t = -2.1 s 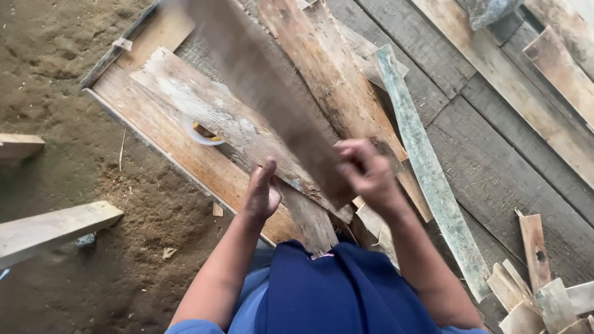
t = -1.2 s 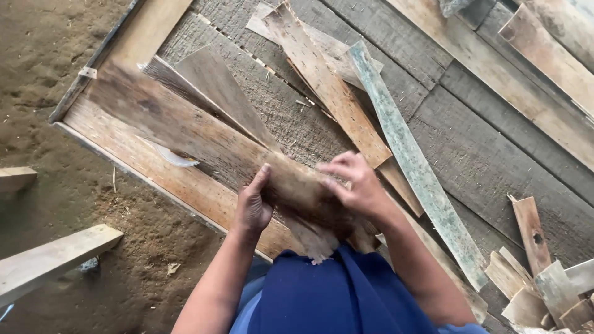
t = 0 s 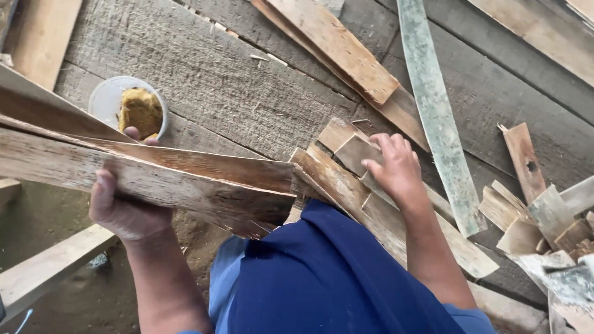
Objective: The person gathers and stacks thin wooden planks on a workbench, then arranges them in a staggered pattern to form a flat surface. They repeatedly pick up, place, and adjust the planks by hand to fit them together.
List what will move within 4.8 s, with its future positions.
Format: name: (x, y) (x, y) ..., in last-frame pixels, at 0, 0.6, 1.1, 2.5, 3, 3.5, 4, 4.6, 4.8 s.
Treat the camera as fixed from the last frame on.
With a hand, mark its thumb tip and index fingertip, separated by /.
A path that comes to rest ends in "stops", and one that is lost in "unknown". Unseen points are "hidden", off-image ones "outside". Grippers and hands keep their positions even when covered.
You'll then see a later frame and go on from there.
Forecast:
bundle of thin wooden planks: (148, 172) (240, 126) (204, 159) (230, 268) (222, 282) (253, 273) (407, 248) (482, 281) (475, 273)
wide brown stained plank: (148, 178) (221, 105) hidden hidden hidden hidden hidden hidden hidden
short grey plank: (394, 181) (323, 135) (240, 144) hidden hidden hidden hidden hidden hidden
coarse-grained tan plank: hidden (427, 219) (393, 179) (256, 295) (248, 311) (287, 303) (481, 294) outside outside
long pale plank with mottled back: hidden hidden (389, 231) (389, 231) (443, 208) (483, 187) (558, 217) stops
long plank with mould patch: hidden (573, 294) (573, 294) (573, 294) (573, 294) (573, 294) (574, 300) (527, 289) (506, 285)
left hand: (104, 173)/(121, 137) (293, 175)/(295, 153) (206, 164)/(215, 144) (203, 279)/(195, 279) (194, 295)/(189, 297) (216, 285)/(214, 281) (407, 248)/(415, 223) (482, 266)/(477, 277) (494, 265)/(475, 211)
right hand: (364, 163)/(371, 143) (335, 127)/(340, 92) (407, 195)/(419, 177) (425, 217)/(452, 194) (449, 216)/(445, 206) (468, 222)/(489, 200) (572, 291)/(581, 285) (570, 314)/(570, 309) (536, 305)/(530, 295)

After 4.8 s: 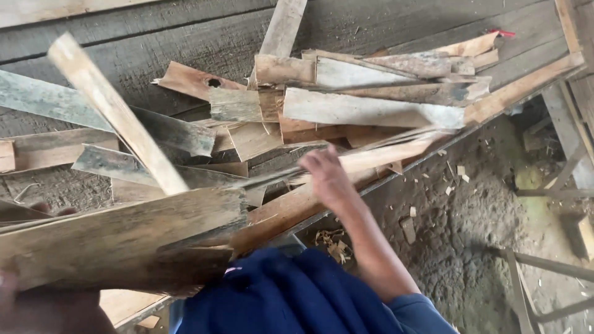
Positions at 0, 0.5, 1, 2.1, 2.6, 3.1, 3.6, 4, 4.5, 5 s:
bundle of thin wooden planks: (111, 246) (128, 232) (207, 200) (229, 199) (242, 191) (239, 198) (247, 193) (238, 189) (247, 184) (251, 181)
coarse-grained tan plank: (116, 237) (132, 217) (208, 202) (216, 216) (230, 203) (210, 229) hidden hidden hidden hidden
long plank with mould patch: (339, 162) (297, 170) (327, 153) (210, 183) (211, 167) (164, 166) (164, 153) (144, 143) (157, 141) (161, 133)
whitish plank: (371, 111) (371, 111) (371, 111) (371, 111) (330, 132) (275, 199) hidden hidden hidden hidden
brown plank with dark spot: (408, 94) (408, 94) (408, 94) (408, 94) (408, 94) (401, 103) (305, 189) (289, 186) (300, 182) (208, 174)
pale grey plank: (357, 76) (357, 76) (357, 76) (357, 76) (357, 76) (357, 76) (357, 76) (377, 79) (387, 68) (283, 181)
left hand: (5, 261)/(18, 215) (96, 237)/(51, 237) (189, 213)/(189, 181) (255, 198)/(255, 192) (275, 196)/(271, 196) (261, 206)/(260, 201) (278, 194)/(267, 190) (257, 199)/(258, 189) (264, 189)/(264, 182) (261, 189)/(260, 188)
right hand: (315, 171)/(301, 171) (371, 151)/(365, 134) (376, 133)/(376, 135) (354, 146)/(347, 137) (343, 157)/(348, 119) (374, 124)/(367, 89) (313, 214)/(302, 169) (372, 104)/(373, 94) (395, 72)/(394, 68) (341, 139)/(339, 143)

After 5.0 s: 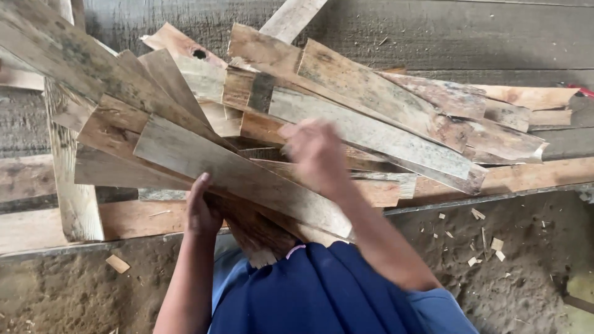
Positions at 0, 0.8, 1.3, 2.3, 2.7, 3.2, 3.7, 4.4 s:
bundle of thin wooden planks: (200, 162) (194, 168) (194, 168) (195, 167) (196, 170) (185, 176) (186, 175) (186, 182)
tan plank with dark speckles: (382, 96) (249, 170) (245, 177) hidden hidden hidden hidden hidden
pale grey speckled plank: (371, 133) (371, 133) (369, 129) (258, 189) (246, 182) hidden hidden hidden
tan plank with white end: (274, 54) (274, 54) (274, 54) (353, 90) (241, 149) (203, 186) (210, 185) hidden
mottled pinkish plank: (436, 96) (436, 96) (436, 96) (436, 96) (436, 96) (382, 89) (291, 108) (234, 198)
left hand: (205, 174)/(210, 173) (207, 180)/(221, 172) (207, 177)/(215, 171) (204, 186)/(211, 177) (202, 188)/(213, 179) (198, 196)/(208, 189) (199, 190)/(207, 180) (191, 200)/(207, 194)
right hand: (299, 148)/(292, 151) (271, 167)/(272, 161) (367, 151)/(362, 113) (373, 122)/(381, 85) (296, 175)/(283, 149) (399, 102)/(397, 58) (331, 129)/(337, 110) (376, 120)/(367, 108)

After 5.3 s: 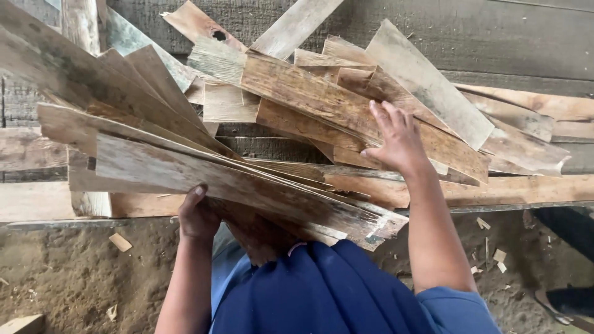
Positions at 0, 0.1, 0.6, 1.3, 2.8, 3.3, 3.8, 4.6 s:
bundle of thin wooden planks: (195, 167) (195, 168) (203, 163) (206, 157) (195, 167) (170, 170) (75, 187) (92, 144)
orange-brown mottled plank: (362, 116) (360, 121) (350, 87) (237, 176) hidden hidden hidden hidden
greenish grained plank: (216, 61) (216, 61) (216, 61) (216, 61) (214, 180) (41, 167) hidden hidden
short orange plank: (311, 125) (311, 125) (311, 125) (311, 125) (327, 128) (205, 201) (124, 206) (156, 166)
pale plank with brown-stained end: (297, 26) (297, 26) (297, 26) (297, 26) (297, 26) (297, 26) (297, 26) outside
left hand: (200, 186)/(216, 175) (200, 187)/(216, 177) (203, 182)/(219, 174) (209, 182)/(221, 175) (201, 185)/(212, 184) (175, 192)/(192, 175) (25, 210)/(50, 182) (86, 165)/(102, 154)
right hand: (366, 162)/(373, 108) (368, 158)/(375, 106) (377, 145)/(395, 88) (262, 226)/(265, 162) (347, 135)/(341, 114) (259, 189)/(252, 173) (295, 39)/(301, 27) (333, 18)/(344, 7)

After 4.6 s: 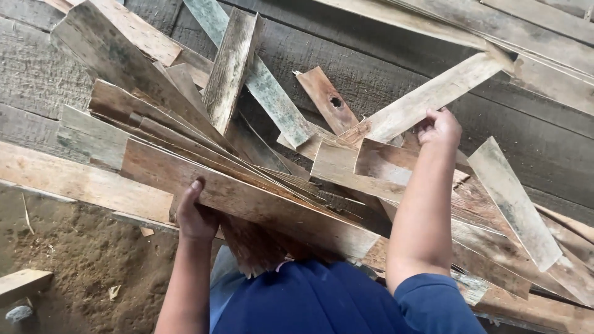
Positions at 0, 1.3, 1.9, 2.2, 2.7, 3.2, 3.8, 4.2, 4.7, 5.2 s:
bundle of thin wooden planks: (204, 167) (145, 175) (110, 170) (110, 164) (93, 151) (27, 141) (77, 121) (53, 116) stops
long pale plank with mottled back: (230, 74) (249, 95) (334, 54) (461, 118) (452, 210) stops
narrow dark grey strip: (255, 148) hidden (310, 121) (386, 132) (384, 137) stops
short orange plank: (249, 199) (84, 192) (33, 190) (25, 182) (8, 179) outside outside outside hidden hidden
pale plank with brown-stained end: (422, 102) (103, 176) (48, 177) (49, 169) (55, 162) outside outside outside outside outside
long blue-green strip: (255, 76) (255, 76) (255, 76) (255, 76) (228, 38) (259, 61) (259, 61) (220, 13) outside (543, 178)
bunch of orange-tan planks: (144, 37) (144, 37) (144, 37) (144, 37) (144, 37) (133, 24) outside (206, 22) outside (491, 193)
left hand: (198, 186)/(206, 175) (109, 191)/(132, 178) (96, 205)/(73, 203) (72, 193)/(84, 204) (56, 185)/(78, 166) outside (47, 137)/(33, 127) outside/(9, 117) unknown
right hand: (428, 107)/(439, 100) (226, 134)/(255, 115) (262, 65)/(285, 46) (444, 151)/(442, 125) (233, 95)/(238, 84) (171, 62)/(184, 32) (106, 20)/outside (225, 79)/(253, 68) (231, 83)/(257, 60) (481, 185)/(514, 215)

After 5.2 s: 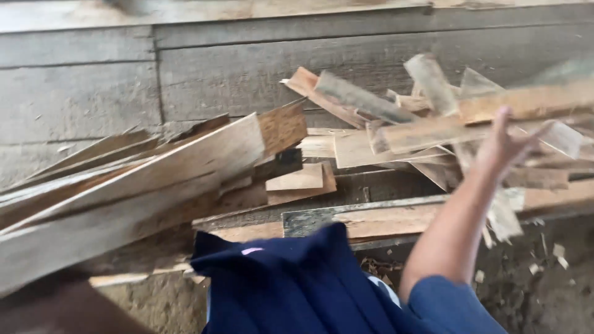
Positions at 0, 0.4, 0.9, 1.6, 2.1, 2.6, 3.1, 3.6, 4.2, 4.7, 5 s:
bundle of thin wooden planks: (101, 217) (110, 219) (96, 243) (190, 182) (184, 148) (186, 157) (158, 155) stops
short orange plank: hidden hidden hidden (72, 241) (113, 171) (160, 132) stops
pale plank with brown-stained end: (59, 244) (63, 262) (47, 304) (144, 202) (118, 149) (131, 125) (68, 59) (43, 51) (42, 51) (26, 49) (21, 48)
long blue-green strip: (552, 79) (467, 106) (467, 106) (467, 106) hidden hidden hidden hidden hidden hidden hidden
bunch of orange-tan planks: (510, 111) (463, 95) (463, 95) (463, 95) hidden hidden hidden hidden hidden hidden hidden
right hand: (498, 109)/(539, 122) (282, 209)/(269, 165) (282, 199)/(273, 157) (482, 121)/(504, 123) (197, 180)/(178, 140) (201, 159)/(199, 134) (133, 89)/(111, 61) (109, 73)/(91, 51) (108, 64)/(95, 52) (139, 62)/(124, 48) (158, 99)/(159, 88)

